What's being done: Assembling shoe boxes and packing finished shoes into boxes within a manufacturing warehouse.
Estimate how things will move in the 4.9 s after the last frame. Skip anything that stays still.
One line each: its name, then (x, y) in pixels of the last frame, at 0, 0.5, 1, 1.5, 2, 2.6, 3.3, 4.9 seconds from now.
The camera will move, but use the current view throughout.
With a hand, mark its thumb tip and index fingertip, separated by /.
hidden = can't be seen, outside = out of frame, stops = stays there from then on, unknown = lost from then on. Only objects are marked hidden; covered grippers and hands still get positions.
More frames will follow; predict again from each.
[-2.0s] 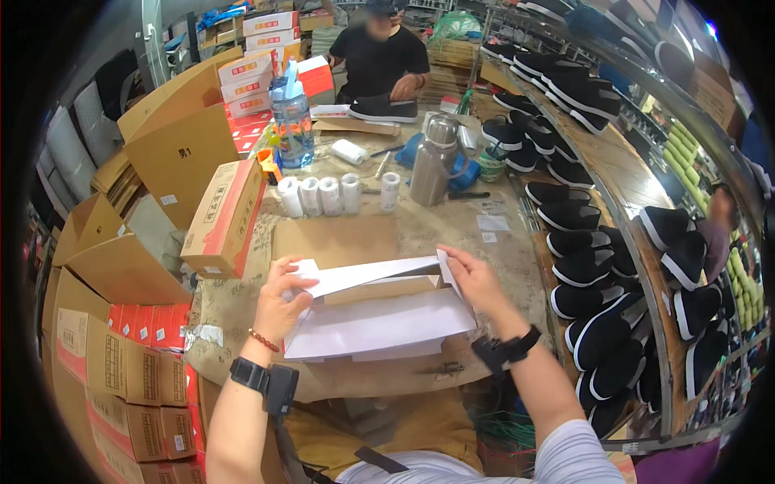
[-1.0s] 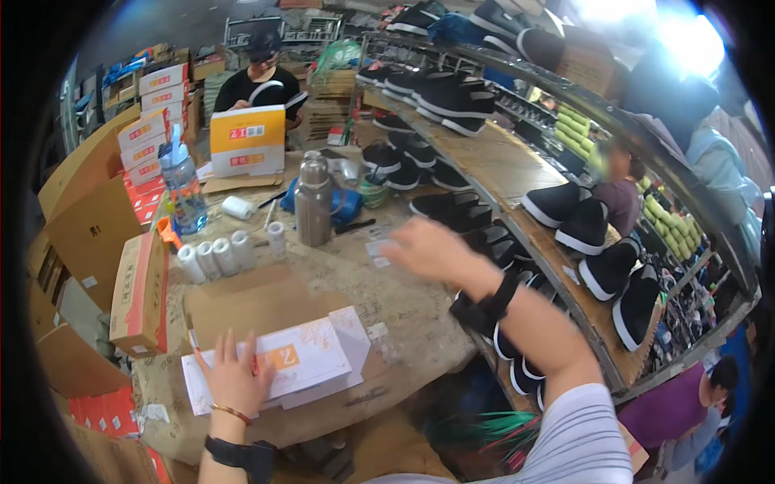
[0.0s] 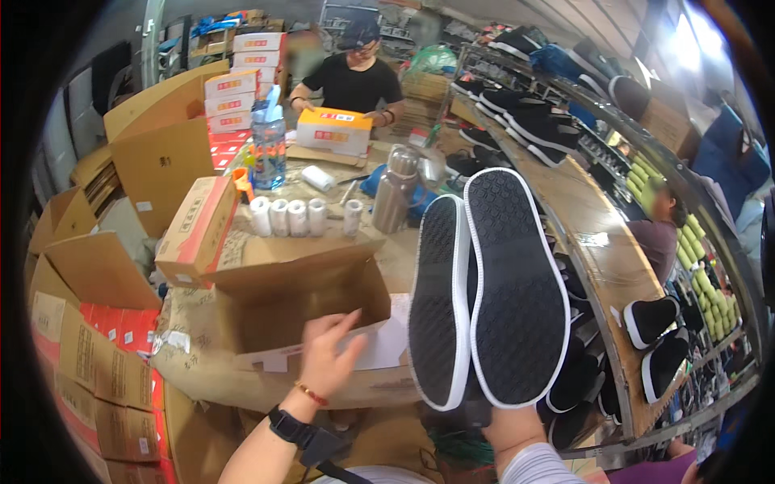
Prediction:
white and orange shoe box: (303, 309) (276, 318) (300, 303) (299, 316) (294, 317) (298, 313) outside hidden
black shoe with white sole edge: (440, 302) (304, 329) (303, 336) (303, 336) hidden hidden hidden hidden
black shoe with white sole edge: (516, 288) (358, 266) (298, 302) (298, 302) hidden hidden hidden hidden
left hand: (357, 341)/(357, 316) (295, 350)/(310, 340) (245, 307)/(197, 265) (243, 314)/(217, 285) (278, 363)/(278, 297) (301, 350)/(283, 294) unknown
right hand: (479, 279)/(472, 279) (371, 297)/(377, 289) (376, 279)/(382, 267) (350, 299)/(361, 263) (360, 335)/(325, 286) (357, 325)/(349, 278) (248, 453)/(215, 411) unknown

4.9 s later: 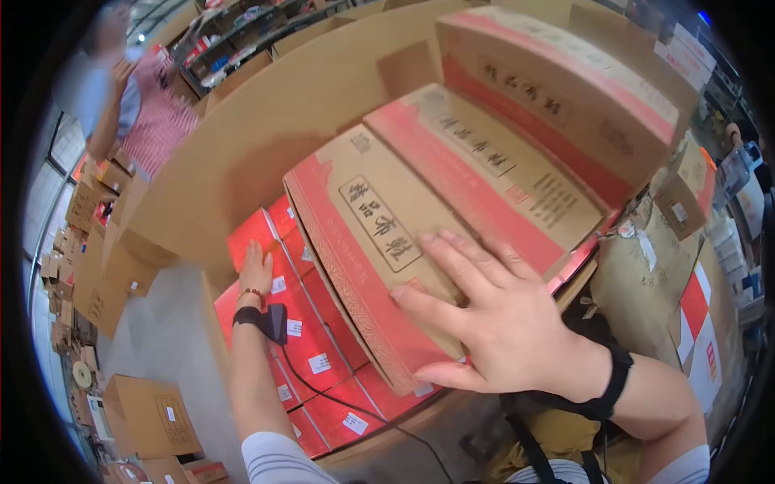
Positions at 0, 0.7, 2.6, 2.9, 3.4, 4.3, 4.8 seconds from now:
white and orange shoe box: (700, 327) (700, 327) (705, 347) (706, 346) (702, 353) (706, 359) (728, 332)
left hand: (270, 257)/(256, 243) (191, 218)/(199, 192) (705, 310)/(713, 273) (715, 320)/(727, 272) (705, 334)/(720, 303) (711, 345)/(718, 318) (714, 365)/(726, 353)
right hand: (418, 370)/(410, 293) (390, 362)/(381, 286) (739, 354)/(743, 344) unknown

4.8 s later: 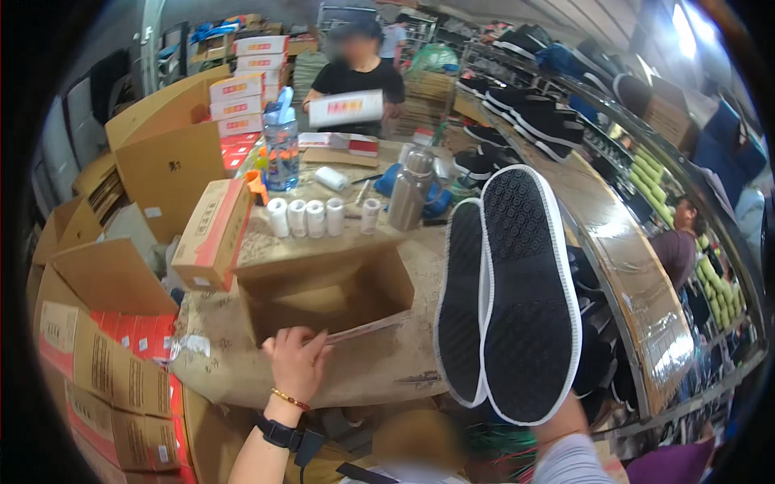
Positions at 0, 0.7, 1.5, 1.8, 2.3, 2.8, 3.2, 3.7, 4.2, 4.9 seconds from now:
white and orange shoe box: (327, 300) (328, 309) (344, 313) (330, 316) (346, 328) outside hidden hidden hidden hidden
black shoe with white sole edge: (463, 302) (350, 324) hidden hidden hidden hidden hidden hidden hidden hidden
black shoe with white sole edge: (528, 294) (446, 280) hidden hidden hidden hidden hidden hidden hidden hidden
left hand: (324, 350)/(324, 330) (323, 350)/(338, 334) (259, 323)/(268, 316) (307, 354)/(307, 301) (311, 349)/(276, 315) unknown
right hand: (551, 335)/(542, 335) (432, 298)/(433, 277) (409, 273)/(413, 256) (388, 337)/(349, 289) (414, 300)/(397, 281) (316, 335)/(244, 294) unknown

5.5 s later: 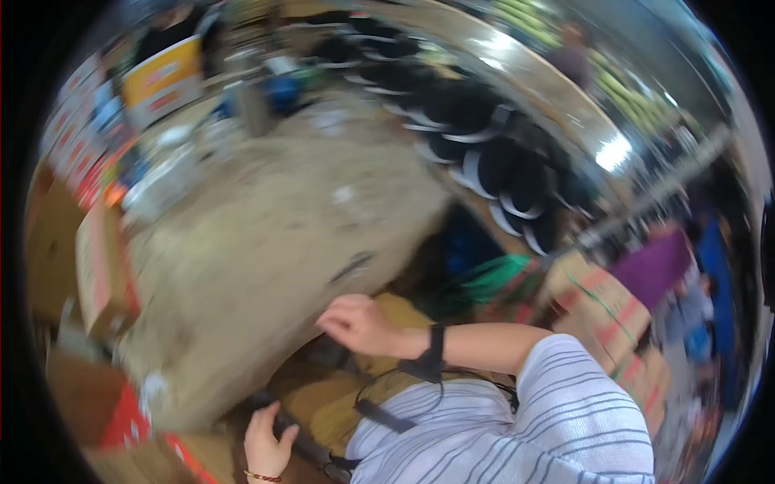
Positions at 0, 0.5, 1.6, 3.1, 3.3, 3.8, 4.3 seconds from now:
stack of flat brown shoe boxes: hidden (496, 368) (471, 393) (511, 362) (549, 323) (313, 275) (258, 257)
left hand: (296, 435)/(274, 412) (317, 437)/(315, 436) (448, 336)/(447, 318) (462, 338)/(465, 306) (489, 326)/(481, 259) (221, 328)/(203, 311) (189, 314)/(189, 334)
right hand: (330, 334)/(327, 331) (521, 354)/(519, 355) (487, 395)/(496, 387) (551, 397)/(559, 387) (612, 377)/(618, 360) (404, 109)/(369, 61) (369, 226)/(362, 212)

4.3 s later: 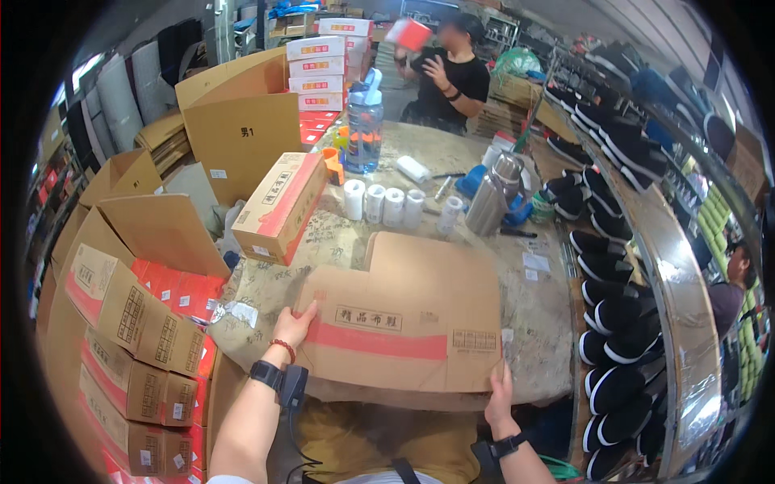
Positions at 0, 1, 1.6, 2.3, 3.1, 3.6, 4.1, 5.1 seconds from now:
stack of flat brown shoe boxes: (402, 321) (436, 366) stops
brown shoe box with red stripe: (400, 317) (396, 298) (427, 281) (431, 300) (434, 315) (428, 281) (417, 283) (411, 297)
black shoe with treaded sole: hidden hidden (624, 312) (624, 312) (612, 316) (584, 346) (478, 289) hidden
black shoe with treaded sole: hidden hidden (639, 339) (639, 339) (621, 341) (636, 340) (571, 342) hidden
left hand: (316, 304)/(299, 311) (277, 303)/(258, 245) (366, 266)/(350, 222) (374, 281)/(372, 241) (401, 298)/(397, 269) (404, 333)/(415, 313) (403, 307)/(420, 283) (331, 286)/(346, 277)
right hand: (495, 368)/(498, 353) (499, 383)/(543, 325) (429, 284)/(436, 276) (486, 293)/(501, 261) (626, 312)/(634, 315) (599, 317)/(580, 295) (546, 327)/(529, 310) (499, 277)/(503, 251)

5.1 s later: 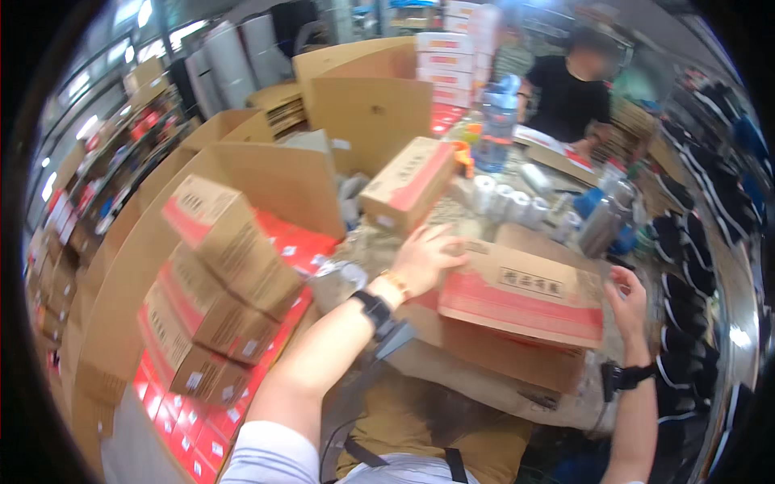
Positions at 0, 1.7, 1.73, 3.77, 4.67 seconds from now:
brown shoe box with red stripe: (523, 294) (196, 169) (173, 167) hidden hidden
brown shoe box with red stripe: hidden (495, 302) (495, 302) (583, 305) (552, 309)
left hand: (452, 267)/(467, 262) (193, 234)/(207, 207) (169, 212)/(188, 190) (492, 232)/(490, 224) (494, 283)/(507, 241)
right hand: (600, 296)/(608, 273) (509, 349)/(522, 298) (514, 345)/(525, 303) (640, 354)/(663, 328) (582, 318)/(599, 278)

